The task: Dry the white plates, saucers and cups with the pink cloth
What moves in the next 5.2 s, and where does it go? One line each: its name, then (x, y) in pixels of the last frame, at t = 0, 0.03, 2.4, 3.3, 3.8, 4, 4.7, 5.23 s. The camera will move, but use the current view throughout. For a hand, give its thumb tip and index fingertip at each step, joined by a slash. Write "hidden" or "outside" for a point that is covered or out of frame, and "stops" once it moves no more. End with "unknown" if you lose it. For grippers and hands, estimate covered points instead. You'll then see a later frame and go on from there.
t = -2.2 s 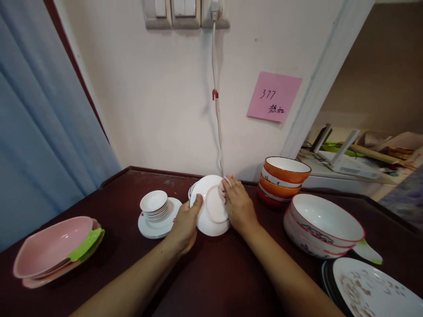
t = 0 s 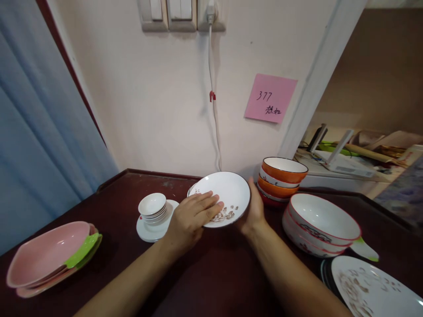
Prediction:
white plate with brown flowers and dark rim: (219, 199) (220, 199) (264, 243) outside outside outside outside outside
right hand: (249, 178)/(224, 180) (249, 178)/(224, 180) (387, 304)/(357, 291) unknown

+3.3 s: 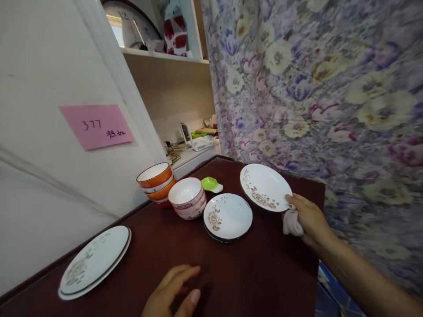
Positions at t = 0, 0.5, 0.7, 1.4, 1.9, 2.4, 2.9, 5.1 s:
pink cloth: (291, 224) (294, 227) (295, 227) (295, 227) (295, 227) (295, 228) (280, 223) hidden
white plate with brown flowers and dark rim: (266, 188) (270, 192) (271, 192) (270, 193) (270, 193) (269, 193) (243, 208) (197, 232)
white plate with brown flowers and dark rim: (94, 259) (94, 259) (94, 259) (94, 259) (94, 259) (94, 259) (94, 259) (113, 260)
right hand: (284, 196)/(282, 195) (289, 199)/(287, 198) (291, 199)/(287, 197) (291, 199)/(287, 197) (290, 199)/(288, 197) (290, 200)/(286, 197) (259, 198)/(254, 198) (120, 278)/(110, 279)

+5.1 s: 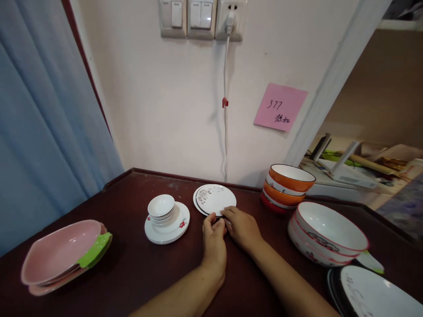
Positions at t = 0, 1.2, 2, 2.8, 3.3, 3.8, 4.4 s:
pink cloth: hidden hidden hidden (241, 209) (229, 212) (242, 252) (243, 200)
white plate with brown flowers and dark rim: (216, 199) (233, 214) (237, 219) (241, 226) (248, 232) (241, 227) (244, 228)
left hand: (220, 219)/(215, 214) (220, 210)/(225, 208) (220, 211)/(225, 206) (222, 211)/(229, 207) (224, 212)/(232, 209) (219, 210)/(229, 210) (238, 222)/(234, 214)
right hand: (227, 220)/(219, 212) (239, 204)/(236, 191) (227, 219)/(228, 220) (240, 207)/(240, 197) (230, 214)/(224, 205) (243, 248)/(237, 244) (243, 199)/(242, 187)

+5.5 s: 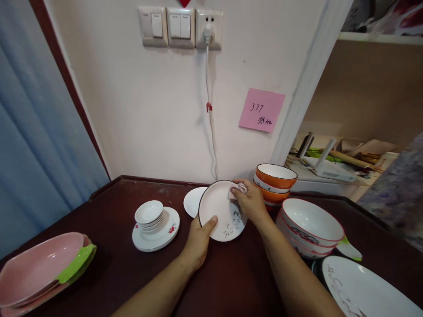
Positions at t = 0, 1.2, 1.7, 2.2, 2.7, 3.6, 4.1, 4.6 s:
pink cloth: (238, 191) (216, 199) (238, 190) (201, 218) (245, 189) (226, 192) (222, 194) (216, 203)
white plate with brown flowers and dark rim: (223, 210) (232, 224) (222, 212) (239, 227) (233, 213) (224, 215) stops
left hand: (218, 215)/(215, 204) (225, 224)/(223, 211) (216, 215)/(212, 206) (224, 226)/(220, 218) (222, 218)/(215, 197) (219, 220)/(214, 205) stops
right hand: (234, 189)/(233, 182) (221, 207)/(210, 204) (233, 187)/(232, 182) (206, 224)/(189, 221) (241, 186)/(240, 182) (225, 195)/(224, 187) (224, 197)/(217, 189) (218, 204)/(212, 196)

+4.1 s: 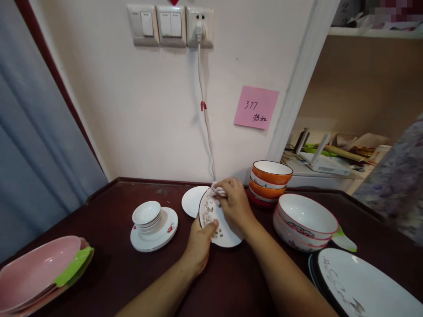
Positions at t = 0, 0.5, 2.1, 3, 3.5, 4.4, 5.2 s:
pink cloth: (218, 192) (213, 201) (199, 216) (205, 206) (218, 196) (224, 189) (224, 191)
white plate with brown flowers and dark rim: (223, 216) (223, 215) hidden (226, 211) (216, 206) (219, 208) (223, 211)
right hand: (220, 196)/(213, 188) (214, 203)/(208, 195) (200, 217)/(189, 208) (205, 209)/(199, 204) (217, 200)/(214, 194) (229, 186)/(226, 182) (232, 183)/(238, 172)

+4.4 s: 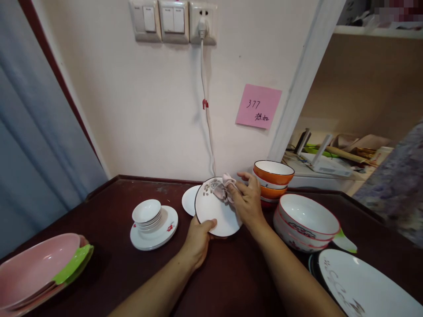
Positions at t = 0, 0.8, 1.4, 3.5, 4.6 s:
pink cloth: (225, 188) (225, 190) (235, 198) (225, 206) (237, 184)
white plate with brown flowers and dark rim: (219, 207) (224, 211) (226, 213) hidden (227, 193)
left hand: (219, 219)/(213, 206) (222, 223)/(220, 209) (222, 228)/(222, 212) unknown
right hand: (230, 185)/(227, 182) (233, 183)/(239, 172) (250, 173)/(244, 181) (241, 190)/(231, 186) (246, 179)/(244, 174)

